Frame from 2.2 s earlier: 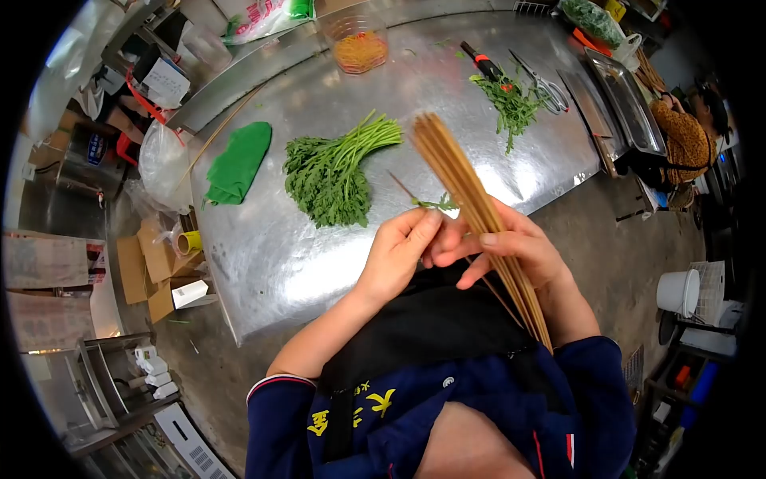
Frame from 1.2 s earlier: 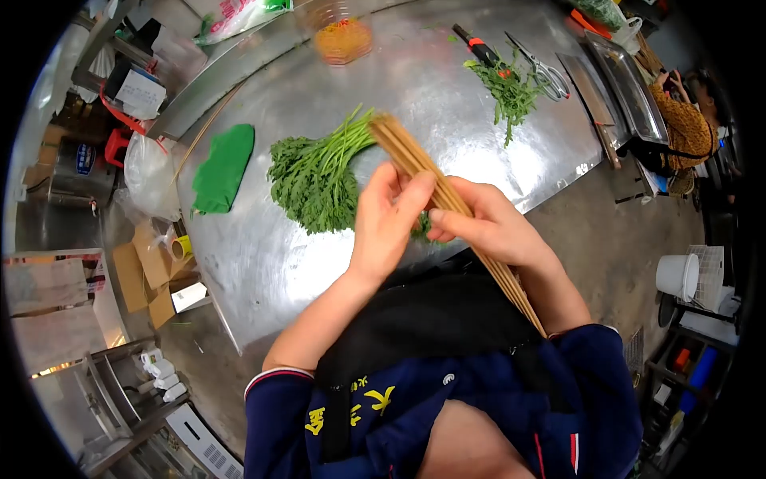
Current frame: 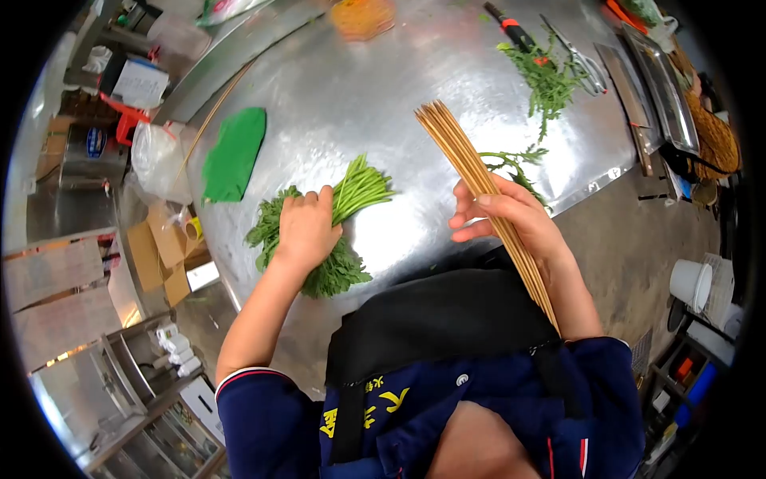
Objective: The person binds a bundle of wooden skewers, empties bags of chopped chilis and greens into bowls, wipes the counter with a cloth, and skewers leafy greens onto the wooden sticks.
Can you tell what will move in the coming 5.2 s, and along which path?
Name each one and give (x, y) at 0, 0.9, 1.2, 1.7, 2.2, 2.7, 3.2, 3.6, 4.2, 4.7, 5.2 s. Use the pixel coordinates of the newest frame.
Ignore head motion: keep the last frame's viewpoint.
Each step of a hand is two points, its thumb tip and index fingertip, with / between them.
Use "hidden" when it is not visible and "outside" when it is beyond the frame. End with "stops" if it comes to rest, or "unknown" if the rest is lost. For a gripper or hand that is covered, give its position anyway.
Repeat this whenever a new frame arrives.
bundle of wooden skewers: (497, 213) (469, 223) (483, 221) (490, 219) (474, 241) (471, 244) (486, 249) (533, 237) (565, 246) (536, 249) (589, 200)
large bunch of leafy greens: (321, 225) (315, 240) stops
single wooden skewer: hidden hidden hidden hidden hidden hidden (494, 221) (494, 221) (494, 221) (493, 236) (548, 199)
single wooden skewer: hidden hidden (458, 210) (466, 218) (442, 254) (438, 256) (456, 258) (480, 254) (494, 257) (490, 258) (541, 214)
leafy green sprig: hidden (292, 196) (261, 197) (273, 229) (346, 260) (344, 260) (404, 268) (428, 258) (446, 248) (436, 247) (474, 181)
left hand: (338, 226)/(327, 195) (297, 168)/(293, 171) (222, 171)/(231, 159) (215, 159)/(232, 129) (331, 192)/(360, 186) (330, 186)/(358, 183) (404, 220)/(422, 224) (428, 201)/(443, 201) (440, 193)/(444, 187) (451, 203)/(450, 203) (307, 169)/(305, 163)
right hand: (480, 197)/(459, 188) (447, 219)/(429, 192) (462, 215)/(450, 196) (471, 231)/(455, 203) (454, 260)/(442, 244) (447, 260)/(435, 248) (463, 262)/(445, 242) (512, 242)/(503, 223) (566, 265)/(537, 242) (544, 231)/(506, 234) (590, 200)/(564, 177)

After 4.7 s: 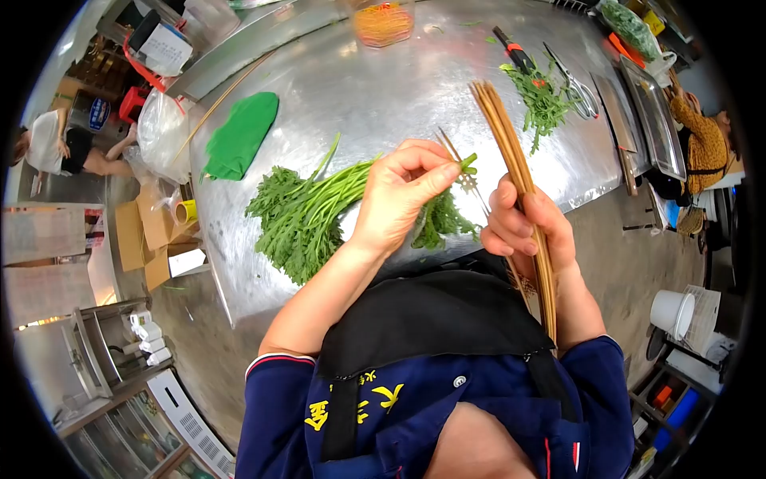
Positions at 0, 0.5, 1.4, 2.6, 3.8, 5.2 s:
bundle of wooden skewers: (530, 210) (574, 171) (484, 193) (481, 204) (486, 208) (513, 203)
single wooden skewer: (488, 213) (538, 183) hidden hidden hidden hidden
single wooden skewer: (488, 222) (533, 184) hidden hidden hidden hidden
leafy green sprig: (440, 206) (477, 147) (443, 178) (443, 178) (443, 178) hidden
single wooden skewer: hidden hidden (463, 187) (447, 210) (455, 218) (471, 217)
small cluster of leafy green stems: hidden hidden (310, 198) (353, 203) (359, 204) (447, 195)
left hand: (455, 172)/(453, 174) (318, 146)/(317, 141) (315, 152)/(320, 144) (358, 138)/(375, 141) (374, 144)/(390, 147) (437, 170)/(438, 185)
right hand: (537, 193)/(503, 196) (575, 170)/(553, 155) (465, 193)/(451, 174) (458, 219)/(444, 202) (467, 227)/(454, 213) (504, 224)/(481, 193)

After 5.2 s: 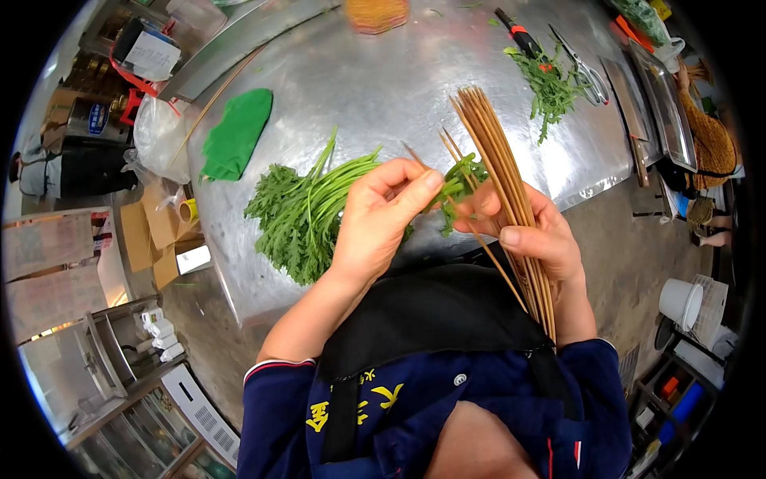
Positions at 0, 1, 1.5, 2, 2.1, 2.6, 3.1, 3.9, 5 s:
bundle of wooden skewers: (518, 213) (545, 186) (531, 186) (533, 191) (528, 198) (537, 222) (526, 226) (509, 212) (510, 194)
single wooden skewer: (472, 228) (506, 191) (496, 185) (499, 192) (493, 200) (503, 217) hidden hidden hidden
small cluster of leafy green stems: (449, 194) (459, 182) (451, 186) (452, 187) (447, 189) (453, 193) (441, 196) stops
pair of leafy green stems: hidden hidden (327, 196) (314, 194) (290, 188) (292, 185) (373, 228) (297, 219) (286, 190)
left hand: (433, 176)/(436, 190) (323, 165)/(313, 167) (367, 187)/(363, 181) (308, 154)/(312, 148) (268, 137)/(286, 121) (233, 124)/(255, 106) (380, 190)/(405, 195) (308, 198)/(307, 184) (289, 135)/(290, 136)
right hand: (507, 237)/(483, 201) (549, 187)/(512, 161) (533, 187)/(499, 165) (534, 193)/(502, 171) (529, 199)/(495, 177) (535, 219)/(504, 194) (509, 224)/(486, 196) (481, 217)/(471, 187) (489, 194)/(477, 175)

